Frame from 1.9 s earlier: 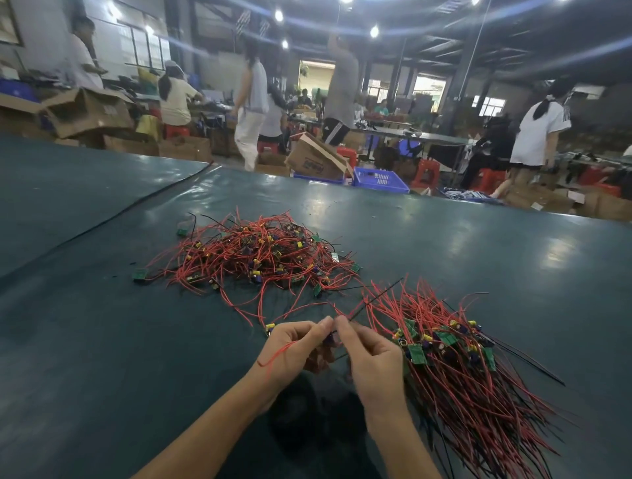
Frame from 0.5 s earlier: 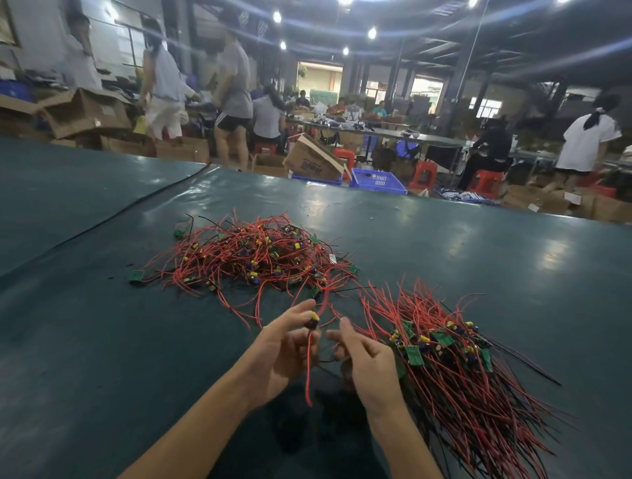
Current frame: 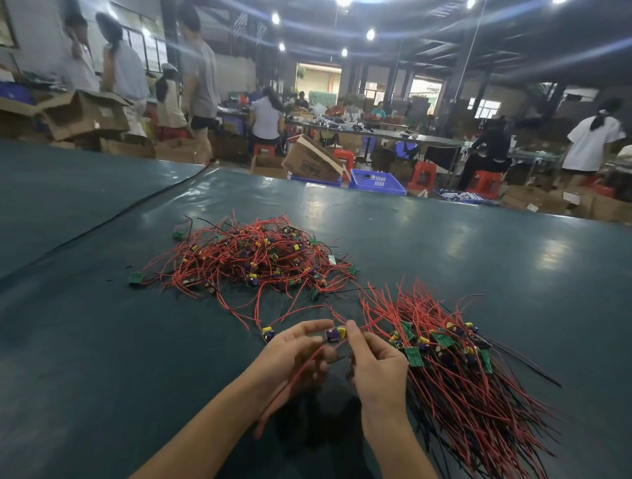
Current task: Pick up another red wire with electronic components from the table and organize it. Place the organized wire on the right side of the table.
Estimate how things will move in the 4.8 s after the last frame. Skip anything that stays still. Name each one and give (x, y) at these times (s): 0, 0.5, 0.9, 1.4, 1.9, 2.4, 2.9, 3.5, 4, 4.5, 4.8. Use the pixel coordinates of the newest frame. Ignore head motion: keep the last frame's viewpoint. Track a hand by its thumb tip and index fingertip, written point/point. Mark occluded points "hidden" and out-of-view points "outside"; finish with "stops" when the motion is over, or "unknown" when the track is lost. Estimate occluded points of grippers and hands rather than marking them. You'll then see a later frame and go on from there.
red wire with small circuit board: (336, 335) (326, 332) (325, 331) (325, 332) (327, 330) (326, 331) (379, 353) hidden hidden hidden hidden
red wire with small circuit board: (268, 334) (268, 334) (268, 334) hidden hidden hidden hidden (268, 326) (266, 331) (281, 317) (282, 299)
left hand: (325, 341)/(338, 329) (312, 310)/(340, 348) (326, 317)/(333, 342) (325, 317)/(330, 343) (323, 318)/(331, 344) (335, 330)/(338, 339) (298, 330)/(305, 303) (278, 317)/(278, 308) (270, 323)/(271, 317) (294, 312)/(292, 303) (276, 293)/(274, 281)
right hand: (346, 322)/(336, 346) (339, 327)/(325, 343) (342, 323)/(332, 335) (352, 318)/(341, 335) (397, 315)/(376, 318) (340, 320)/(323, 349) (363, 331)/(362, 354) (337, 342)/(337, 338) (344, 339)/(345, 332) (361, 327)/(358, 318) (355, 329)/(357, 313)

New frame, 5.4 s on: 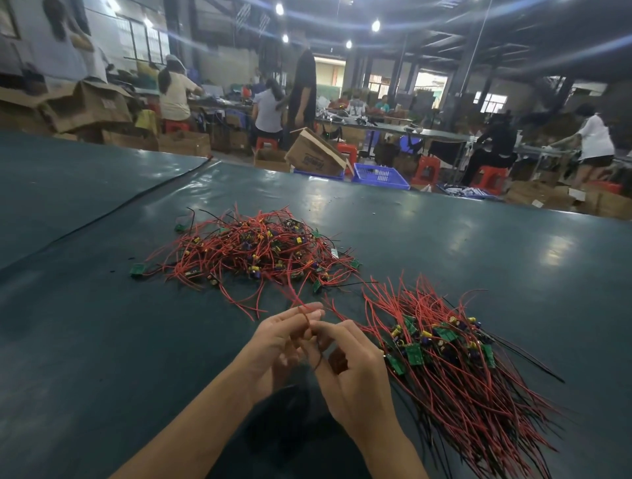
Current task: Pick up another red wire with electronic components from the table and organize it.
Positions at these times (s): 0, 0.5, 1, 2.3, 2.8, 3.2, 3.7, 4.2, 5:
red wire with small circuit board: (306, 334) (320, 321) (323, 327) (295, 297) (303, 314) (317, 330) (348, 317) (344, 313) (337, 327)
left hand: (322, 314)/(327, 307) (313, 295)/(312, 317) (344, 323)/(349, 336) (299, 288)/(304, 301) unknown
right hand: (307, 339)/(309, 325) (360, 310)/(352, 321) (351, 310)/(337, 314) (387, 304)/(367, 309) (331, 312)/(307, 332) (333, 314)/(319, 322) (360, 311)/(348, 318) (361, 311)/(346, 325) (347, 314)/(334, 322)

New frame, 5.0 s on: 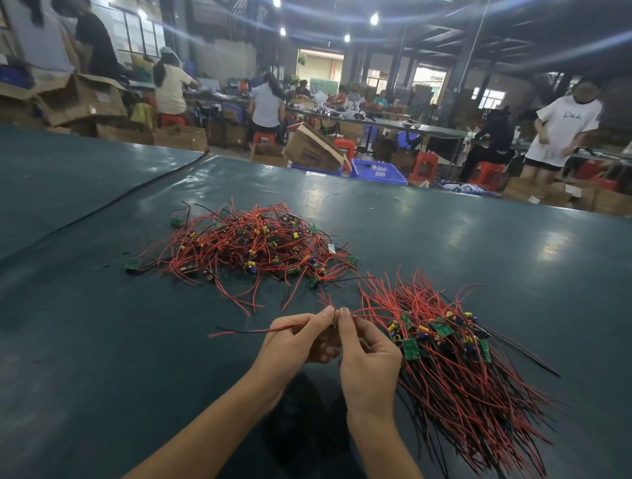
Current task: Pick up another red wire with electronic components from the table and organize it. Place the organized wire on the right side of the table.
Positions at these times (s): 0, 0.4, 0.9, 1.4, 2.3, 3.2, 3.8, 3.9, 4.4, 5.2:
red wire with small circuit board: (333, 322) (329, 319) (334, 327) (318, 308) (385, 334) hidden hidden hidden hidden hidden
red wire with small circuit board: hidden hidden hidden hidden hidden (275, 297) (314, 323) (317, 323) (311, 301) (328, 326)
left hand: (338, 309)/(346, 328) (333, 306)/(328, 335) (340, 316)/(337, 342) (321, 297)/(325, 326) (294, 317)/(290, 294) (309, 314)/(318, 301) (305, 293)/(312, 345) (316, 308)/(316, 353) (307, 297)/(313, 301) (332, 309)/(341, 323)
right hand: (342, 309)/(329, 317) (400, 302)/(392, 302) (347, 304)/(331, 307) (364, 299)/(344, 325) (419, 331)/(370, 323) (360, 313)/(334, 324) (362, 303)/(330, 317) (364, 304)/(335, 314) (367, 300)/(341, 308) (336, 308)/(321, 314)

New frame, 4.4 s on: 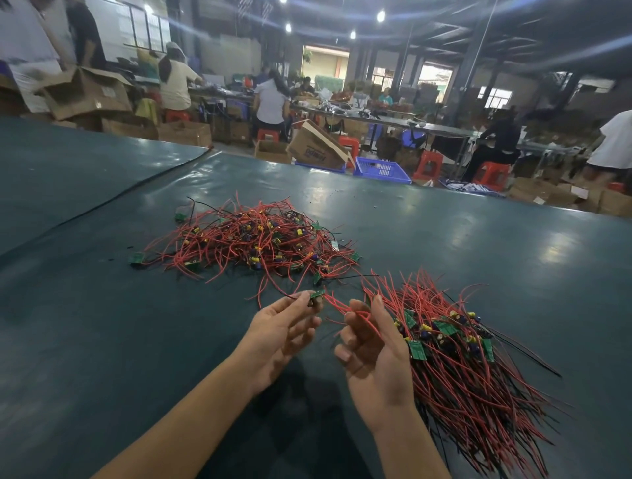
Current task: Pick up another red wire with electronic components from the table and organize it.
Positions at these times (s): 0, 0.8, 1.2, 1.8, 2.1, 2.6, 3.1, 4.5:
red wire with small circuit board: (315, 298) (332, 323) (332, 318) (320, 301) (330, 314) (324, 306) (269, 269) (326, 311)
left hand: (311, 294)/(317, 298) (336, 306)/(345, 320) (336, 313)/(342, 313) (315, 293)/(322, 298) (331, 306)/(335, 310) (328, 307)/(330, 308) (279, 272)/(291, 269) (326, 296)/(338, 319)
right hand: (371, 298)/(345, 305) (340, 305)/(325, 311) (337, 310)/(325, 318) (402, 303)/(395, 304) (353, 301)/(339, 312) (384, 303)/(369, 307) (421, 301)/(403, 306) (335, 308)/(319, 307)

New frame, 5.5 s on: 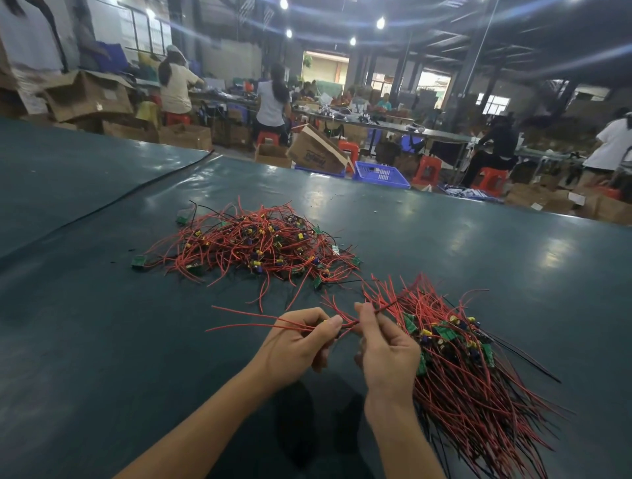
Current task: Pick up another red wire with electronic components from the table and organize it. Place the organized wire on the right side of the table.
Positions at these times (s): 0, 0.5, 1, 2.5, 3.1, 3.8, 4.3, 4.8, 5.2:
red wire with small circuit board: (334, 327) (311, 310) (320, 319) (362, 347) stops
red wire with small circuit board: hidden hidden hidden hidden (334, 328) (335, 314) (334, 314) (339, 313) (333, 318)
left hand: (340, 315)/(331, 343) (327, 302)/(315, 330) (324, 296)/(320, 337) (304, 305)/(296, 284) (335, 327)/(344, 327) (328, 303)/(332, 311) (326, 304)/(324, 309) (328, 308)/(333, 310) (329, 314)/(328, 310)
right hand: (362, 304)/(349, 311) (382, 304)/(393, 297) (324, 317)/(327, 319) (341, 324)/(341, 329) (350, 319)/(356, 297) (362, 306)/(343, 307) (354, 308)/(339, 314) (357, 307)/(347, 307) (349, 309)/(339, 308)

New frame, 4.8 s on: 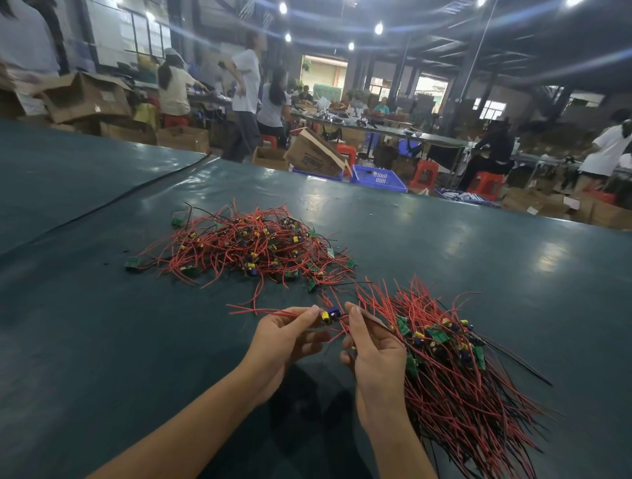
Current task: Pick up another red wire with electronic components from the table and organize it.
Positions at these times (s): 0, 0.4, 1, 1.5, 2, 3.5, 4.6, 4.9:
red wire with small circuit board: (331, 315) (325, 320) (320, 317) (317, 312) (325, 318) (347, 313) (318, 323) (319, 328)
left hand: (320, 310)/(325, 312) (321, 317)/(321, 312) (338, 319)/(337, 320) (334, 318)/(327, 325) (345, 325)/(341, 332) (321, 313)/(339, 327) (339, 319)/(337, 344) (342, 321)/(329, 355)
right hand: (349, 310)/(339, 309) (341, 311)/(331, 310) (339, 313)/(325, 313) (388, 308)/(373, 306) (362, 307)/(347, 311) (365, 305)/(341, 308) (330, 312)/(314, 317) (406, 310)/(392, 311)

